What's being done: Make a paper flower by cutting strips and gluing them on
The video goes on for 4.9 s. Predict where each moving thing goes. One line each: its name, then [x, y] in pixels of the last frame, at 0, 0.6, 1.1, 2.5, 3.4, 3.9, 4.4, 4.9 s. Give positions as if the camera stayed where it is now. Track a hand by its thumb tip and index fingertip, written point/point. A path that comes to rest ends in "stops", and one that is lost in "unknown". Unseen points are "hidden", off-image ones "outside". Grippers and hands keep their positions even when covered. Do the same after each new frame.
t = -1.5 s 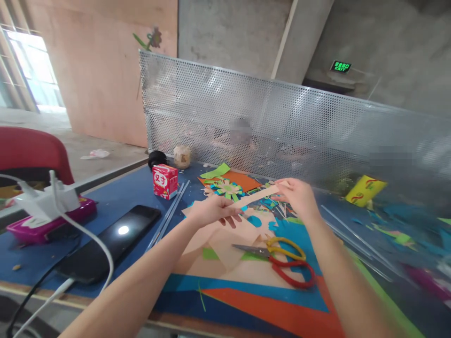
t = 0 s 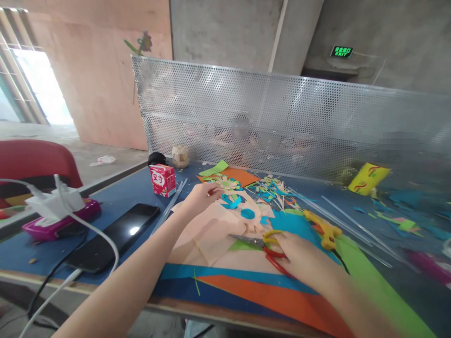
peach paper strip: [231, 192] [232, 198] [221, 214] [245, 185] [239, 190] [235, 194] [245, 184] [242, 188]
red and yellow scissors: [268, 246] [278, 209] [259, 212] [266, 213] stops
left hand: [222, 191]/[222, 196] [221, 181]/[219, 185] [217, 176]/[213, 183] [227, 201]/[227, 202] stops
right hand: [280, 253]/[272, 249] [274, 220]/[290, 209] [252, 221]/[257, 214] [255, 213]/[260, 217] stops

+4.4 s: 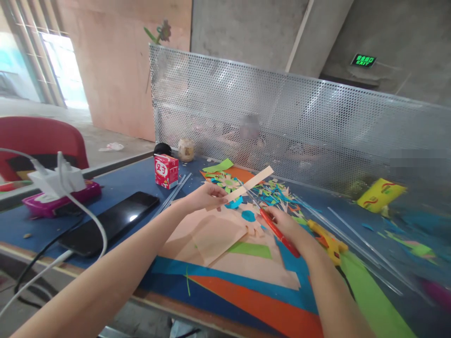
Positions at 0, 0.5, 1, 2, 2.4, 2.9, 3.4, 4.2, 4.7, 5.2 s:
peach paper strip: [250, 184] [246, 188] [231, 186] [215, 190] [210, 185] hidden hidden hidden hidden hidden
red and yellow scissors: [269, 221] [268, 219] [267, 219] [264, 218] [242, 243] [238, 244] stops
peach paper flower with blue center: [249, 216] [249, 216] [249, 216] [249, 216] [249, 216] [248, 216] [249, 215] [250, 213] [250, 213] [252, 197]
left hand: [230, 202]/[229, 203] [230, 201]/[229, 203] [227, 193]/[226, 193] [215, 192]/[212, 196] [210, 190]/[208, 195] [224, 205]/[227, 202] [230, 214]/[233, 213] [239, 210]/[237, 200] [241, 215]/[237, 207] [243, 201]/[240, 198]

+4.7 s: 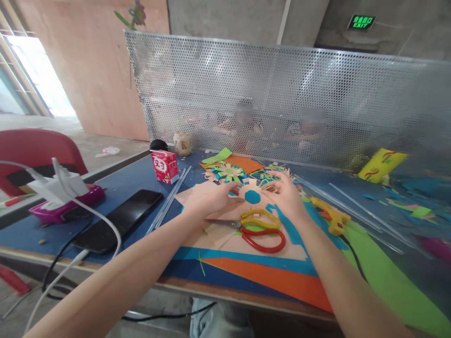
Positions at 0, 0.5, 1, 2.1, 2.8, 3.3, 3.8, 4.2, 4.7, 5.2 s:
peach paper flower with blue center: [252, 197] [253, 181] [264, 181] [255, 191] [252, 196] [251, 196] [251, 195] [250, 193] [251, 196] [252, 197]
left hand: [244, 199]/[240, 193] [244, 186]/[242, 184] [240, 212]/[245, 207] [233, 184]/[234, 191] [237, 187]/[238, 189] stops
right hand: [262, 190]/[268, 174] [261, 187]/[269, 172] [269, 185]/[272, 182] [259, 189]/[263, 188] [254, 195]/[257, 191] [258, 190]/[259, 190] [260, 189]/[259, 188] [262, 186]/[260, 188] [257, 192]/[257, 191] [264, 192]/[263, 189]

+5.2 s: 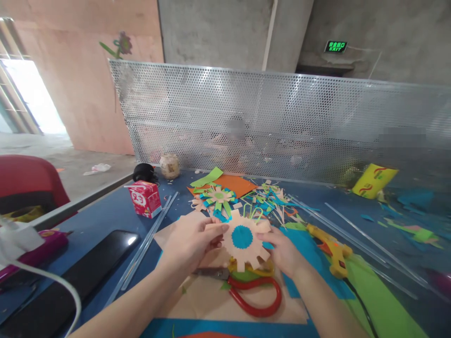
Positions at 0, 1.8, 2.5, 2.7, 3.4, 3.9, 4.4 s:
peach paper strip: [218, 227] [218, 220] [219, 217] [223, 220] stops
peach paper flower with blue center: [242, 237] [250, 246] stops
yellow hot glue gun: [334, 251] [322, 237] [281, 206] [272, 209] [265, 213] stops
left hand: [227, 226]/[223, 232] [220, 220]/[220, 219] [218, 218]/[219, 217] [222, 221]/[222, 221] [223, 219]/[222, 219] [221, 219]/[222, 218] [224, 221]/[223, 222]
right hand: [255, 234]/[254, 228] [311, 231]/[323, 237] [277, 219]/[297, 208] [273, 222]/[288, 209] [272, 223]/[278, 214] stops

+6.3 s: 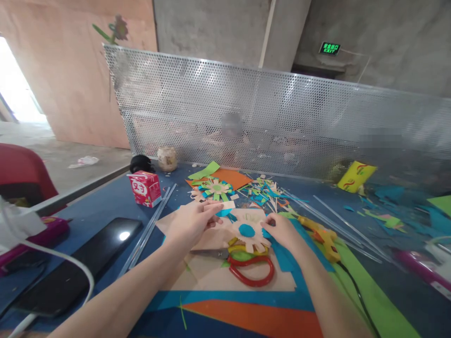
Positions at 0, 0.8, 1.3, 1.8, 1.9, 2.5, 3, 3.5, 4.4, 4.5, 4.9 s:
peach paper flower with blue center: [247, 231] [244, 223] [253, 215] [247, 217] stops
right hand: [262, 222]/[266, 226] [254, 217]/[260, 210] [260, 213]/[265, 211] [256, 216]/[263, 216] [254, 217]/[260, 217] [256, 217]/[259, 216] [255, 218]/[257, 215] stops

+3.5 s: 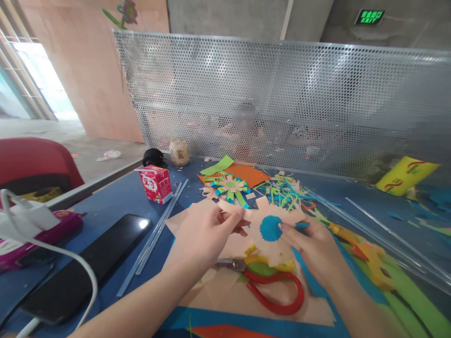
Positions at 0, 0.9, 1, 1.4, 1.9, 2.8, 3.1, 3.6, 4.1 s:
peach paper strip: [235, 209] [234, 210] [235, 209] [234, 213] [233, 211] [246, 192] [242, 217] [230, 279] [236, 263]
peach paper flower with blue center: [271, 228] [269, 229] [269, 229] [269, 229] [267, 230] [275, 217] [269, 228] [256, 234] [250, 229]
yellow hot glue gun: [368, 254] [368, 254] [368, 254] [368, 254] [368, 254] [368, 254] [368, 254] [350, 236] [346, 233]
left hand: [244, 207]/[241, 218] [253, 218]/[251, 223] [253, 218]/[249, 224] [256, 220]/[250, 224] [253, 221]/[249, 230] [256, 225]/[251, 210] [252, 228]/[253, 226] [231, 223]/[250, 225] [228, 221]/[244, 219]
right hand: [279, 224]/[279, 217] [277, 224]/[278, 220] [278, 224]/[278, 220] [276, 223]/[278, 222] [276, 224]/[280, 226] [288, 219]/[292, 217] [279, 234]/[284, 230] [344, 234]/[385, 245] [342, 232]/[351, 245]

